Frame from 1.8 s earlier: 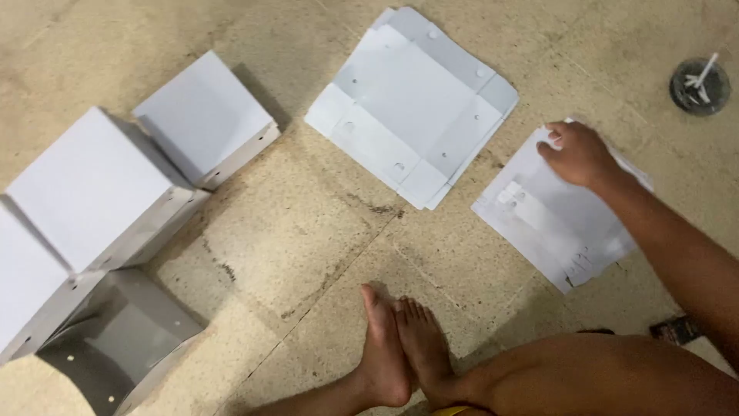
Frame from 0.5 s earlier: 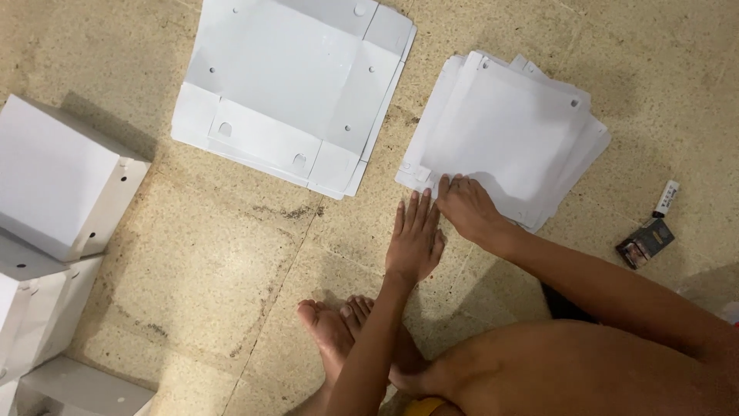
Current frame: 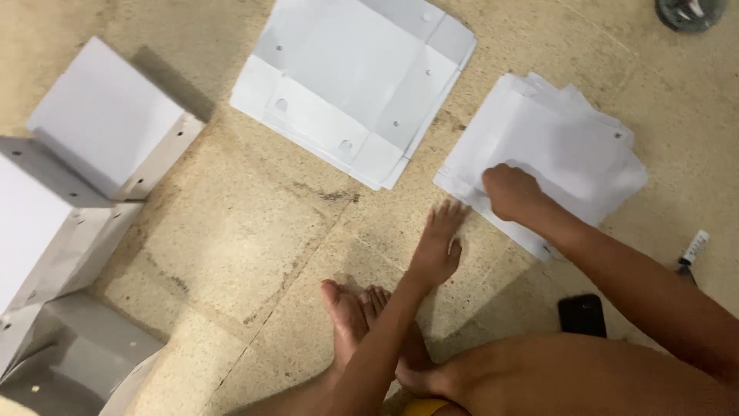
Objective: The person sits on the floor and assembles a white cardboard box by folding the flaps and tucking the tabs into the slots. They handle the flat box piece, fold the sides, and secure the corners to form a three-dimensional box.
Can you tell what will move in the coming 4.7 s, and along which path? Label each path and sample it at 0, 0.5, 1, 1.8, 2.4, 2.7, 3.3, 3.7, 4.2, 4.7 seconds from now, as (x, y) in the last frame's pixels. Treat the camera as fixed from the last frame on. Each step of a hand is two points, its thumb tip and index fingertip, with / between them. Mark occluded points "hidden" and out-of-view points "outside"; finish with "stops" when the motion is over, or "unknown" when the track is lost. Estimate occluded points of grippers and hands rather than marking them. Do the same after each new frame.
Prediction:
flat white and grey cardboard lid sheet: (554, 164) (470, 143) (267, 92) (211, 282) (231, 256) (217, 260) (206, 265) (205, 257) (208, 255) (212, 272)
left hand: (457, 240)/(465, 208) (246, 352)/(221, 332) (264, 337)/(226, 326) (242, 365)/(204, 360) (285, 312)/(278, 295) (247, 325)/(244, 318) (229, 341)/(210, 319) (250, 333)/(241, 329) (222, 332)/(213, 324) (264, 322)/(261, 314)
right hand: (497, 199)/(497, 197) (499, 206)/(502, 187) (252, 175)/(255, 144) (307, 287)/(317, 254) (314, 412)/(309, 376) (324, 297)/(330, 287) (281, 261)/(255, 249) (277, 261)/(259, 244) (271, 244)/(271, 228) (254, 235)/(251, 229)

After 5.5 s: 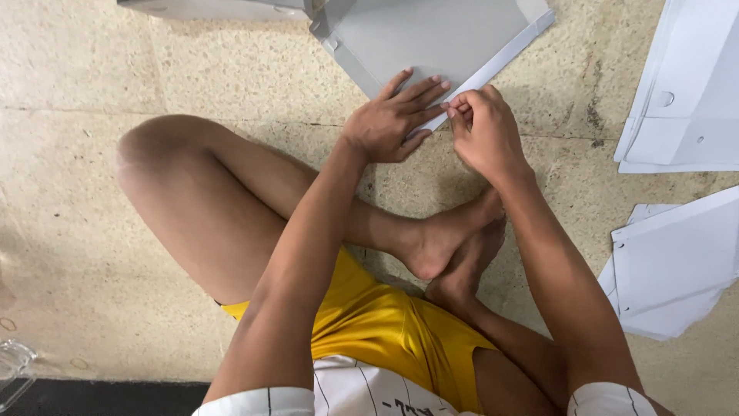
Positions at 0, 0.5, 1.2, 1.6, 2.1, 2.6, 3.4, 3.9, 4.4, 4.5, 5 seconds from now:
flat white and grey cardboard lid sheet: (430, 37) (430, 38) (429, 36) (429, 36) (427, 31) (426, 23) (426, 23) (428, 22) (430, 21) (430, 17) (471, 16)
left hand: (432, 133)/(453, 101) (433, 134)/(451, 102) (433, 134)/(452, 103) (431, 134)/(450, 102) (429, 137)/(448, 105) (431, 133)/(449, 106) (428, 136)/(448, 104) (430, 135)/(446, 109) (429, 132)/(449, 106) (429, 131)/(448, 104) (424, 127)/(450, 87)
right hand: (454, 110)/(455, 107) (482, 104)/(473, 98) (444, 133)/(444, 131) (492, 86)/(487, 82) (551, 40)/(534, 37) (449, 118)/(450, 119) (534, 46)/(531, 44) (474, 90)/(477, 86) (503, 73)/(490, 36) (494, 82)/(479, 38) (481, 86)/(493, 74)

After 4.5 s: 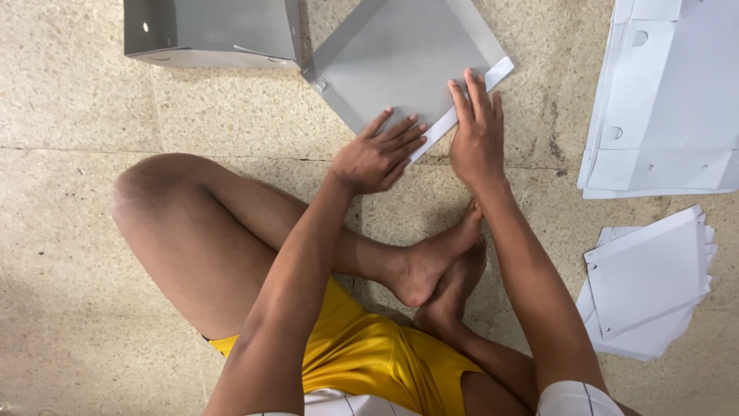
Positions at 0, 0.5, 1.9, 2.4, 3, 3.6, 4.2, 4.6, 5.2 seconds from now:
flat white and grey cardboard lid sheet: (408, 67) (442, 67) (443, 68) (449, 60) (417, 69) (404, 64) (439, 81) (438, 82) (435, 91)
left hand: (411, 163)/(427, 140) (406, 160)/(427, 125) (407, 170)/(407, 162) (408, 158)/(423, 123) (407, 159)/(400, 137) (356, 160)/(364, 152) (360, 163)/(375, 155) (360, 150)/(366, 150) (360, 143)/(368, 143)
right hand: (467, 121)/(451, 84) (455, 124)/(464, 114) (445, 129)/(458, 115) (483, 114)/(486, 80) (425, 142)/(425, 131) (506, 134)/(500, 108) (490, 158)/(493, 140) (493, 141)/(497, 137) (487, 139)/(483, 138)

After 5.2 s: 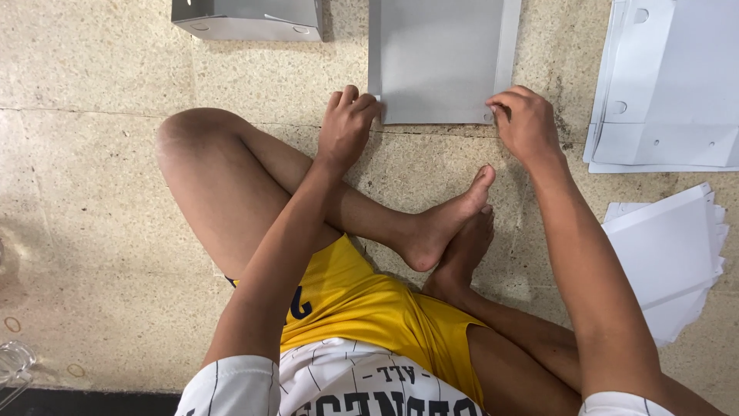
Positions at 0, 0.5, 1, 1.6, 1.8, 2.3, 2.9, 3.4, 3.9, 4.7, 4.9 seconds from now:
flat white and grey cardboard lid sheet: (442, 60) (443, 50) (437, 59) (424, 73) (427, 70) (425, 54) (423, 44) (427, 37) (438, 34) (442, 35) (438, 30)
left hand: (373, 110)/(379, 110) (382, 117)/(381, 115) (386, 112)/(395, 99) (400, 117)/(419, 102) (409, 119)/(421, 106) (405, 118)/(422, 104) (410, 114)/(409, 115) (413, 124)/(412, 122) (412, 125)/(417, 119) (402, 127)/(437, 107) (400, 129)/(437, 105)
right hand: (492, 109)/(488, 107) (486, 118)/(491, 107) (490, 98)/(490, 82) (500, 65)/(504, 52) (501, 66)/(506, 45) (465, 82)/(473, 70) (422, 122)/(424, 117) (495, 75)/(498, 79) (512, 63)/(517, 60) (512, 71)/(516, 55) (508, 68)/(515, 51)

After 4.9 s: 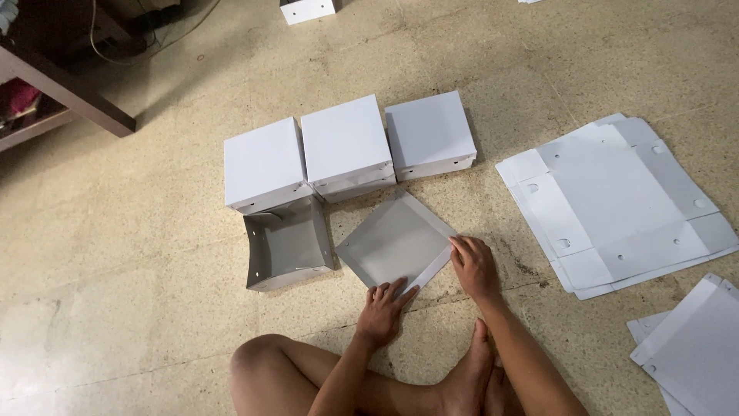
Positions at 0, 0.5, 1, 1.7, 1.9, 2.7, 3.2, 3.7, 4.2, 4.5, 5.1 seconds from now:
flat white and grey cardboard lid sheet: (397, 244) (393, 244) (390, 241) (422, 254) (411, 255) (393, 245) (391, 246) (392, 243) (390, 240) (393, 240) (400, 241)
left hand: (397, 312)/(416, 287) (395, 309)/(416, 287) (398, 310)/(413, 287) (403, 319)/(410, 299) (375, 306)/(371, 291) (364, 306)/(363, 296) (360, 307)/(356, 296) (364, 299)/(366, 296) (360, 286)/(354, 281) (371, 292)/(370, 293) (389, 298)/(401, 280)
right hand: (453, 249)/(451, 238) (443, 255)/(446, 239) (440, 256)/(448, 244) (418, 303)/(421, 304) (442, 293)/(438, 272) (428, 295)/(428, 278) (436, 293)/(436, 283) (437, 284)/(441, 281) (438, 272)/(450, 269) (438, 275)/(436, 274) (424, 303)/(409, 279)

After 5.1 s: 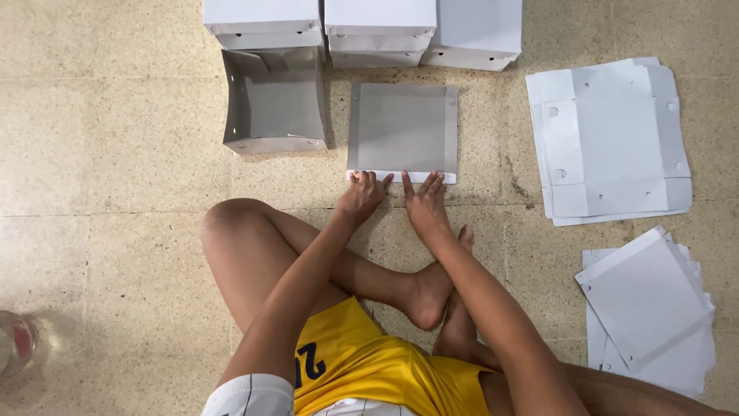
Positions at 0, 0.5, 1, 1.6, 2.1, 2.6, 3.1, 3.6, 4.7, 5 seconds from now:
flat white and grey cardboard lid sheet: (403, 133) (402, 129) (401, 122) (402, 122) (403, 117) (401, 121) (400, 118) (400, 124) (417, 152) (416, 153)
left hand: (374, 190)/(390, 175) (375, 156)/(380, 151) (399, 149)/(400, 121) (403, 168)/(403, 119) (407, 166)/(401, 118) (406, 169)/(400, 119) (403, 168)/(400, 119) (405, 170)/(400, 121) (380, 243)/(404, 214) (357, 217)/(369, 207)
right hand: (415, 200)/(405, 174) (410, 157)/(419, 164) (410, 140)/(413, 114) (416, 127)/(412, 112) (424, 119)/(419, 110) (425, 132)/(414, 119) (412, 128)/(402, 119) (418, 135)/(425, 108) (425, 184)/(431, 196) (431, 216)/(434, 187)

